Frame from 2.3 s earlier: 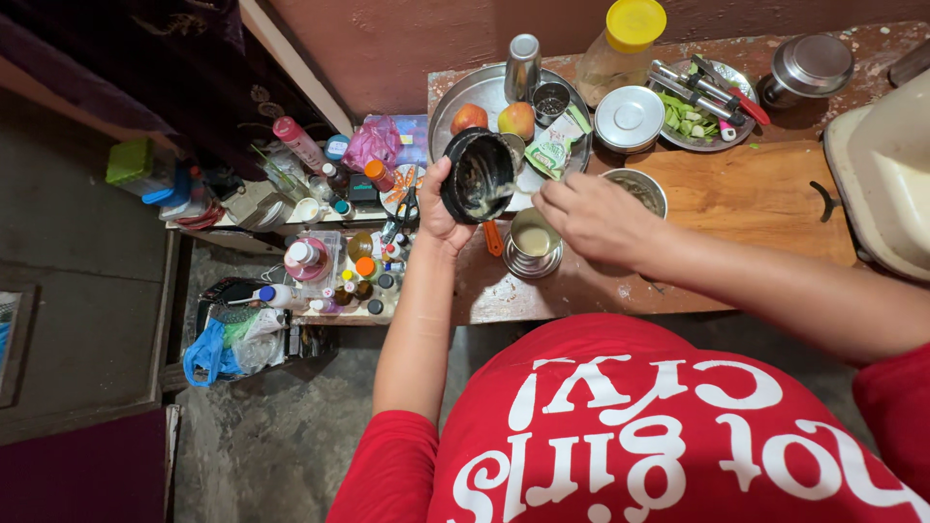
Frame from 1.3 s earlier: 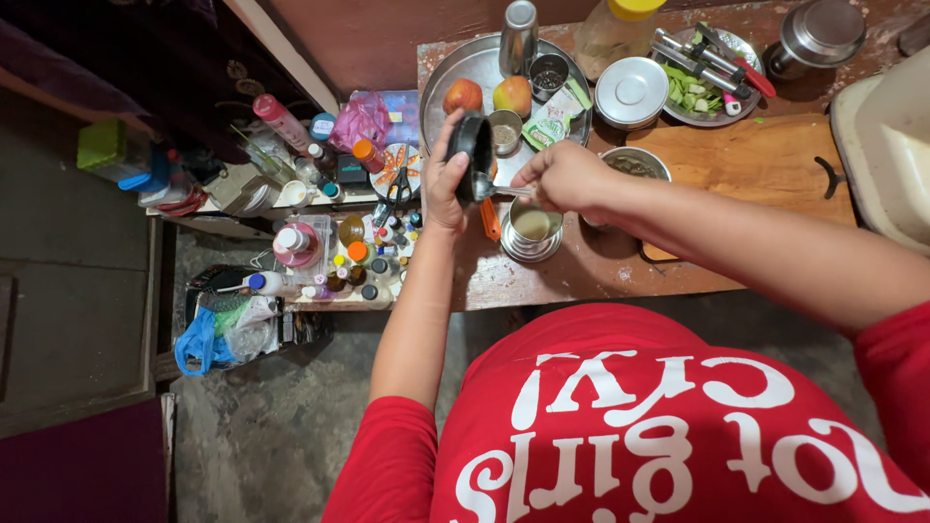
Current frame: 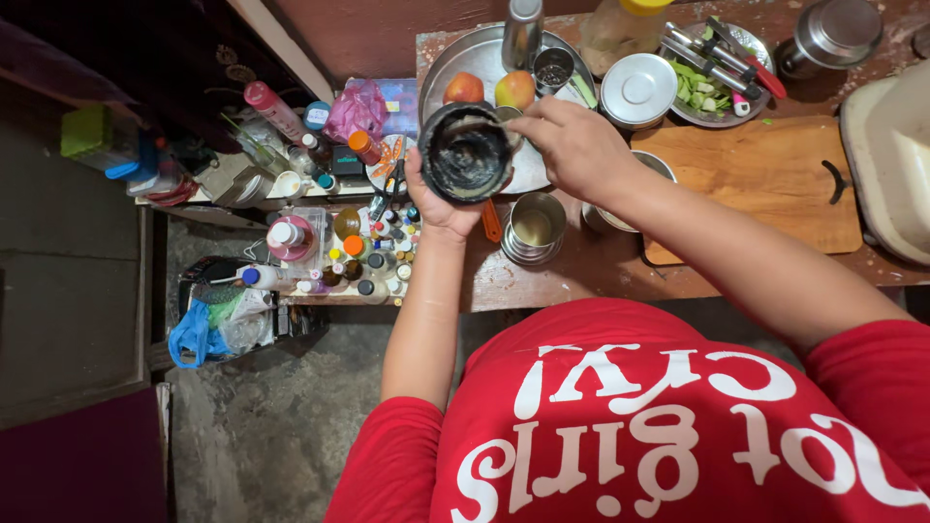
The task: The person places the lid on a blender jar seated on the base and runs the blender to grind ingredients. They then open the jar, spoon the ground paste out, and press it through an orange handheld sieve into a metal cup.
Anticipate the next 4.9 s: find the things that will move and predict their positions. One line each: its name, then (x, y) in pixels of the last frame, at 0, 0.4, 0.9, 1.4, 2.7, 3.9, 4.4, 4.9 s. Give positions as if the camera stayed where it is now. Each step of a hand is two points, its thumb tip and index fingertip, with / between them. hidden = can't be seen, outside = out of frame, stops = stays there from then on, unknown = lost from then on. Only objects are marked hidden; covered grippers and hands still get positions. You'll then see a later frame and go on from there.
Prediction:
black blender jar lid: (466, 153) (493, 152) (488, 148) (484, 141) (469, 149) (448, 164) (641, 136) (730, 161)
metal spoon: (497, 126) (513, 131) (522, 172) (502, 121) (488, 171) (549, 107) (748, 86) (839, 131)
left hand: (408, 151)/(460, 121) (437, 143)/(486, 112) (431, 139)/(484, 109) (434, 135)/(483, 107) (454, 166)/(449, 101) (391, 168)/(431, 138) (588, 115)/(640, 107) (697, 147)/(714, 138)
right hand: (547, 147)/(517, 132) (591, 150)/(557, 134) (596, 186)/(562, 164) (541, 152)/(531, 136) (530, 187)/(507, 178) (590, 131)/(578, 115) (781, 137)/(770, 113) (870, 173)/(856, 154)

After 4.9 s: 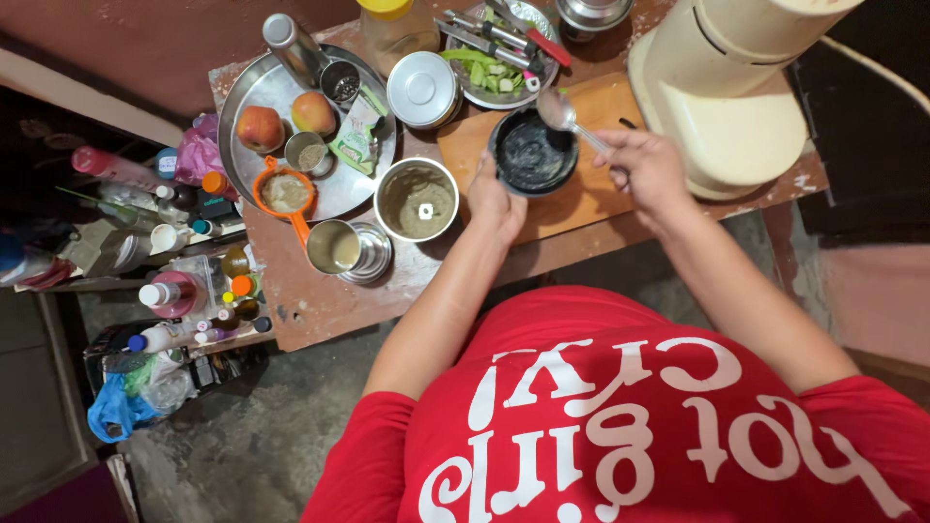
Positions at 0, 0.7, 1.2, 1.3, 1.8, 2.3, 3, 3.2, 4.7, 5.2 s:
black blender jar lid: (533, 151) (509, 170) (502, 178) stops
metal spoon: (571, 122) (566, 154) (515, 161) (511, 159) (483, 158) (411, 204) (315, 266) (303, 261) (279, 204) (260, 191)
steel blender jar: (417, 200) (417, 200) (417, 200) (417, 200) (444, 184) (402, 214) (247, 273) (237, 273) (242, 280) (241, 281)
left hand: (484, 155)/(498, 141) (489, 183)/(491, 184) (483, 242)/(394, 232) (480, 231)/(384, 218) (479, 208)/(400, 182) (417, 233)/(371, 209) (288, 286)/(186, 287) (283, 289)/(174, 293) (284, 286)/(203, 298) (279, 288)/(202, 298)
right hand: (607, 156)/(594, 138) (599, 171)/(585, 161) (553, 160)/(548, 156) (549, 159)/(546, 154) (530, 161)/(526, 151) (458, 196)/(425, 191) (335, 252)/(327, 255) (331, 245)/(322, 248) (305, 201)/(289, 199) (291, 193)/(278, 184)

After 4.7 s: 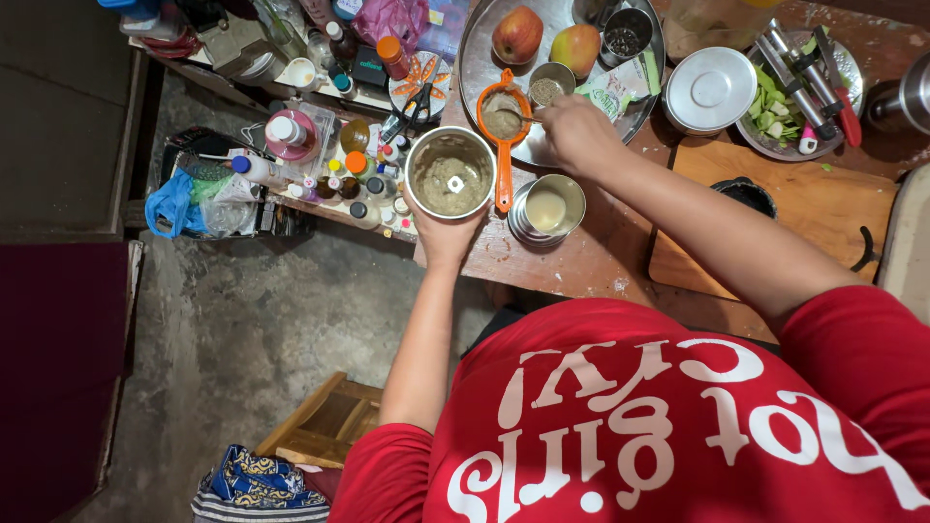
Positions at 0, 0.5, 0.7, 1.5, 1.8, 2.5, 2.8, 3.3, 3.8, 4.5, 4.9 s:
metal spoon: (526, 116) (537, 97) (561, 96) (798, 111) (746, 168) (722, 175) (711, 163) (693, 160) (687, 152) (625, 177) (586, 175)
steel blender jar: (449, 173) (449, 173) (435, 166) (814, 160) (763, 190) (761, 210) (674, 202) stops
orange handheld sieve: (503, 121) (503, 121) (503, 121) (503, 121) (503, 121) (503, 121) (503, 121) (512, 108) (510, 106) (548, 179) (537, 167)
left hand: (489, 204)/(410, 171) (486, 203)/(410, 170) (479, 194)/(391, 167) (760, 192)/(674, 124) (714, 215)/(654, 158) (697, 233)/(635, 171) (556, 205)/(542, 198) (525, 154)/(499, 134) (513, 180)/(495, 143) (559, 249)/(523, 194) (543, 240)/(507, 177)
right hand: (555, 130)/(540, 117) (568, 119)/(559, 101) (603, 107)/(593, 99) (868, 145)/(848, 125) (796, 192)/(776, 179) (768, 198)/(747, 187) (763, 189)/(744, 176) (743, 188)/(726, 175) (735, 182)/(721, 171) (681, 185)/(660, 174) (627, 174)/(620, 172)

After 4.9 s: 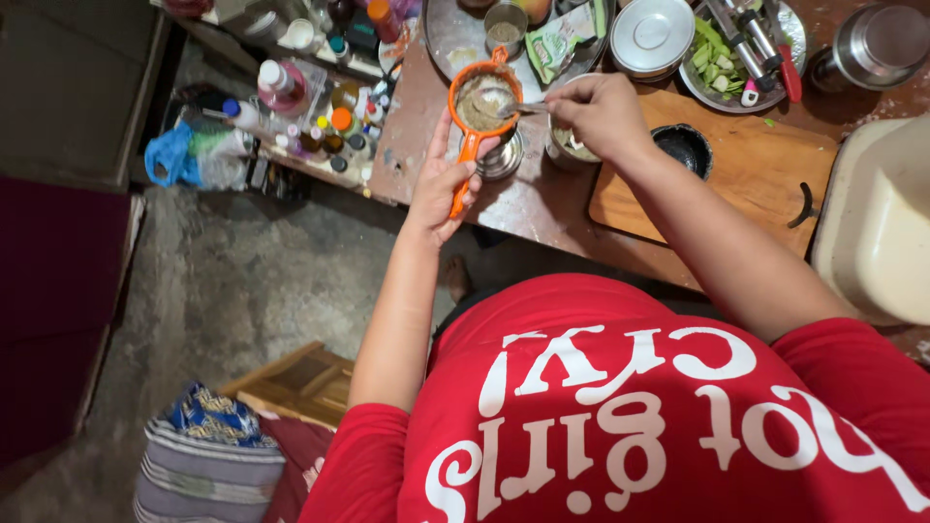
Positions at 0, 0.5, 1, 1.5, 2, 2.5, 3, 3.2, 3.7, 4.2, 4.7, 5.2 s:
metal spoon: (517, 106) (503, 110) (504, 109) (503, 82) (498, 117) (504, 106) (506, 91) (504, 84) (499, 112) (508, 91) (502, 108) (504, 95)
left hand: (471, 164)/(446, 107) (441, 159)/(438, 93) (443, 158)/(446, 92) (444, 159)/(446, 89) (443, 155)/(446, 85) (442, 158)/(449, 88) (439, 152)/(450, 81) (439, 153)/(448, 83) (440, 153)/(447, 84) (441, 158)/(449, 86) stops
right hand: (553, 105)/(550, 105) (537, 112)/(538, 109) (537, 113)/(538, 107) (552, 120)/(536, 94) (538, 134)/(531, 121) (544, 114)/(535, 105) (551, 114)/(540, 95) (549, 123)/(537, 88) (542, 144)/(530, 125) (547, 115)/(533, 98) (541, 123)/(530, 111) (545, 125)/(532, 98)

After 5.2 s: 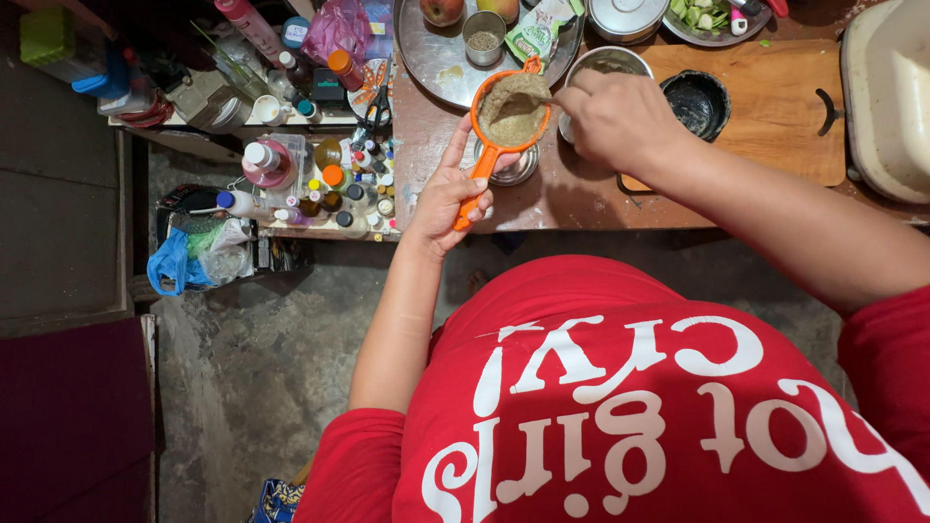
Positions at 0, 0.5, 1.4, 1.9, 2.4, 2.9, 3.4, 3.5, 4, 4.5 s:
metal spoon: (529, 103) (528, 108) (558, 81) (533, 139) (542, 120) (539, 112) (529, 99) stops
left hand: (483, 185)/(466, 115) (487, 186)/(472, 116) (486, 185)/(469, 116) (487, 187)/(472, 117) (492, 189)/(475, 119) (488, 186)/(468, 114) (474, 172)/(462, 94) (475, 172)/(462, 94) (478, 178)/(463, 103) (486, 184)/(469, 109)
right hand: (578, 120)/(557, 98) (582, 119)/(555, 96) (616, 113)/(596, 92) (592, 156)/(574, 139) (588, 141)/(572, 122) (590, 116)/(576, 104) (580, 87)/(563, 87) (585, 87)/(565, 87) (582, 100)/(569, 86) (588, 115)/(569, 93)

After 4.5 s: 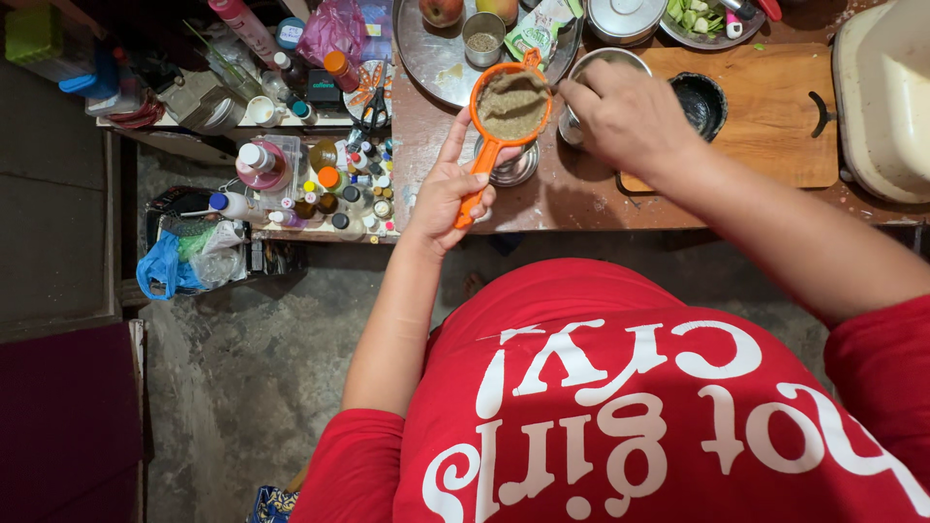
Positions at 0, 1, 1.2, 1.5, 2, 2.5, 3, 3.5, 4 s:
metal spoon: (529, 94) (531, 138) (541, 137) (545, 138) (550, 144) (556, 122) (550, 113) (542, 98) (553, 118)
orange handheld sieve: (509, 109) (518, 124) (522, 119) stops
left hand: (483, 183)/(466, 109) (515, 189)/(497, 155) (515, 174)/(502, 159) (513, 175)/(472, 134) (509, 179)/(481, 125) stops
right hand: (584, 115)/(566, 93) (560, 163)/(551, 148) (561, 163)/(553, 145) (562, 163)/(555, 141) (578, 169)/(563, 154) (603, 126)/(599, 113) (591, 98)/(591, 97) (598, 109)/(584, 99) (584, 147)/(577, 130)

